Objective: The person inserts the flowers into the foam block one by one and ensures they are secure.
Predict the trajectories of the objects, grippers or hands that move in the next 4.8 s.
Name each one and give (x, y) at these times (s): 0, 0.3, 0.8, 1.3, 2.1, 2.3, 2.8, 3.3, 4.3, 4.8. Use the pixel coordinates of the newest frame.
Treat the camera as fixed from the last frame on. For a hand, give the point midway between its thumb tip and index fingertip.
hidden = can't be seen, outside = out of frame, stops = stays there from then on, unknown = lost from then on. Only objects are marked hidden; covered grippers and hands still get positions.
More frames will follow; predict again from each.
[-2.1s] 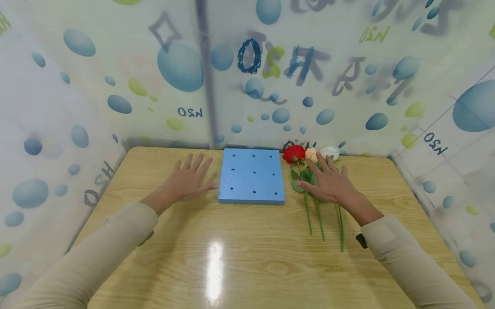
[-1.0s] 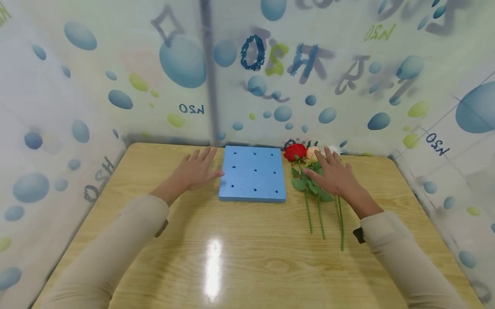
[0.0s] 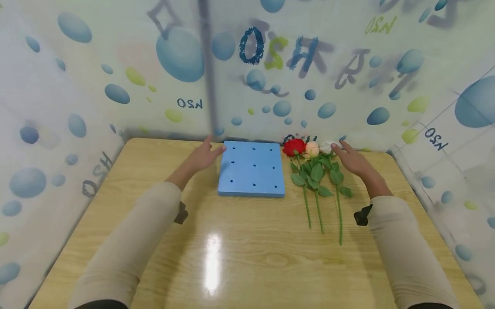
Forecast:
white rose with leafy stem: (336, 178) (336, 178) (336, 178) (336, 178) (336, 178) (336, 178) (335, 177) (336, 177) (337, 170) (337, 161)
left hand: (212, 140) (213, 142) (213, 149) (215, 156) (217, 163) (217, 165) stops
right hand: (333, 142) (340, 143) (343, 153) (339, 162) (329, 173) (330, 174) (328, 175) (329, 174) (332, 163) (333, 152)

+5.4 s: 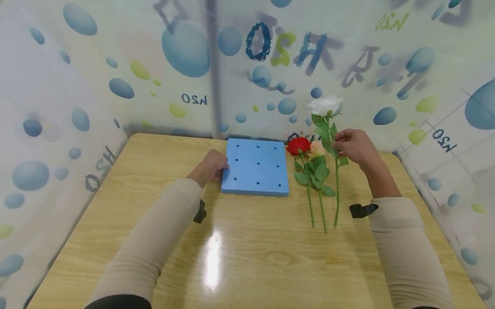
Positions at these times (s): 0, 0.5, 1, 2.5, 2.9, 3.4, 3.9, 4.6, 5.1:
white rose with leafy stem: (335, 151) (318, 140) (305, 131) (278, 105) (272, 101) (261, 95) (251, 91) (241, 88) (238, 90)
right hand: (328, 141) (315, 133) (302, 124) (275, 97) (269, 92) (258, 87) (249, 84) (239, 81) (235, 85)

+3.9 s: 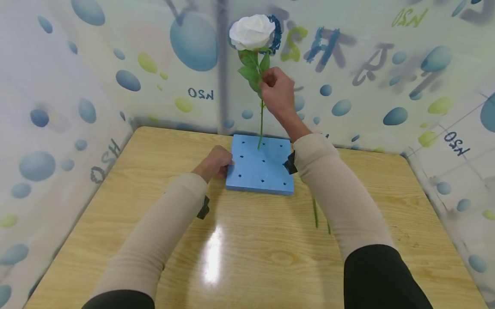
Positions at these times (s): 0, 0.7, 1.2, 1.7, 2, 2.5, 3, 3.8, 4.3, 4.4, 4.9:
white rose with leafy stem: (260, 88) (250, 84) (247, 86) (244, 88) (242, 89) (238, 89) stops
right hand: (257, 79) (247, 77) (243, 80) (240, 86) (238, 87) (233, 87) (232, 85) (255, 69) (276, 75) (281, 77) (300, 87)

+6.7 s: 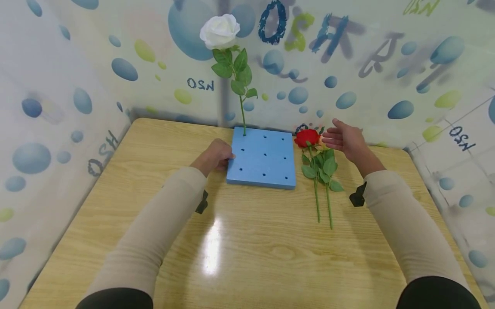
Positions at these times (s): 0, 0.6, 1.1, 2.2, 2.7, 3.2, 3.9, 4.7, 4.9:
peach rose with leafy stem: (326, 168) (326, 168) (326, 168) (326, 168) (324, 170) (325, 171) (329, 163) (328, 144) (326, 135)
right hand: (327, 124) (327, 133) (327, 140) (321, 157) (322, 163) (326, 162) (328, 153) (327, 126) (325, 119)

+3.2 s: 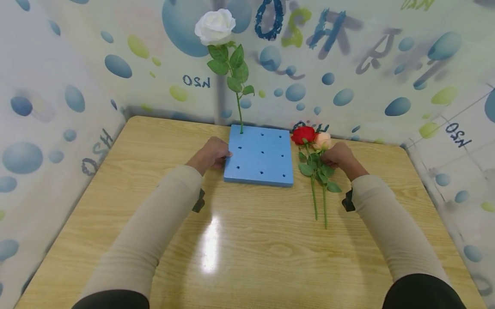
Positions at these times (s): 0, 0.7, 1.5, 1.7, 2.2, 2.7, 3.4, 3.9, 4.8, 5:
peach rose with leafy stem: (323, 168) (327, 160) (325, 141) (323, 132) (318, 118) (313, 105) (302, 91) (296, 83) (278, 79) (274, 82)
right hand: (324, 160) (325, 151) (324, 123) (323, 116) (318, 102) (311, 91) (300, 76) (295, 68) (278, 64) (274, 66)

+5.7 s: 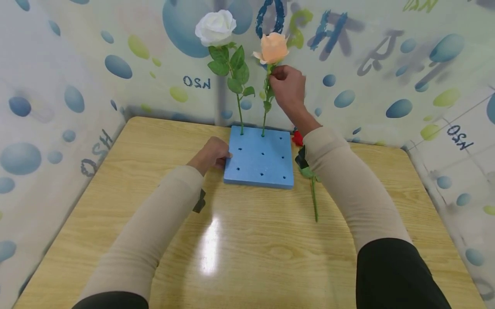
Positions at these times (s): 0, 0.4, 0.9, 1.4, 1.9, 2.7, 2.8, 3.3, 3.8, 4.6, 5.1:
right hand: (267, 74) (265, 77) (260, 77) (257, 76) (267, 75) (293, 68) (297, 69) (311, 85) (318, 103) (314, 127) (310, 140)

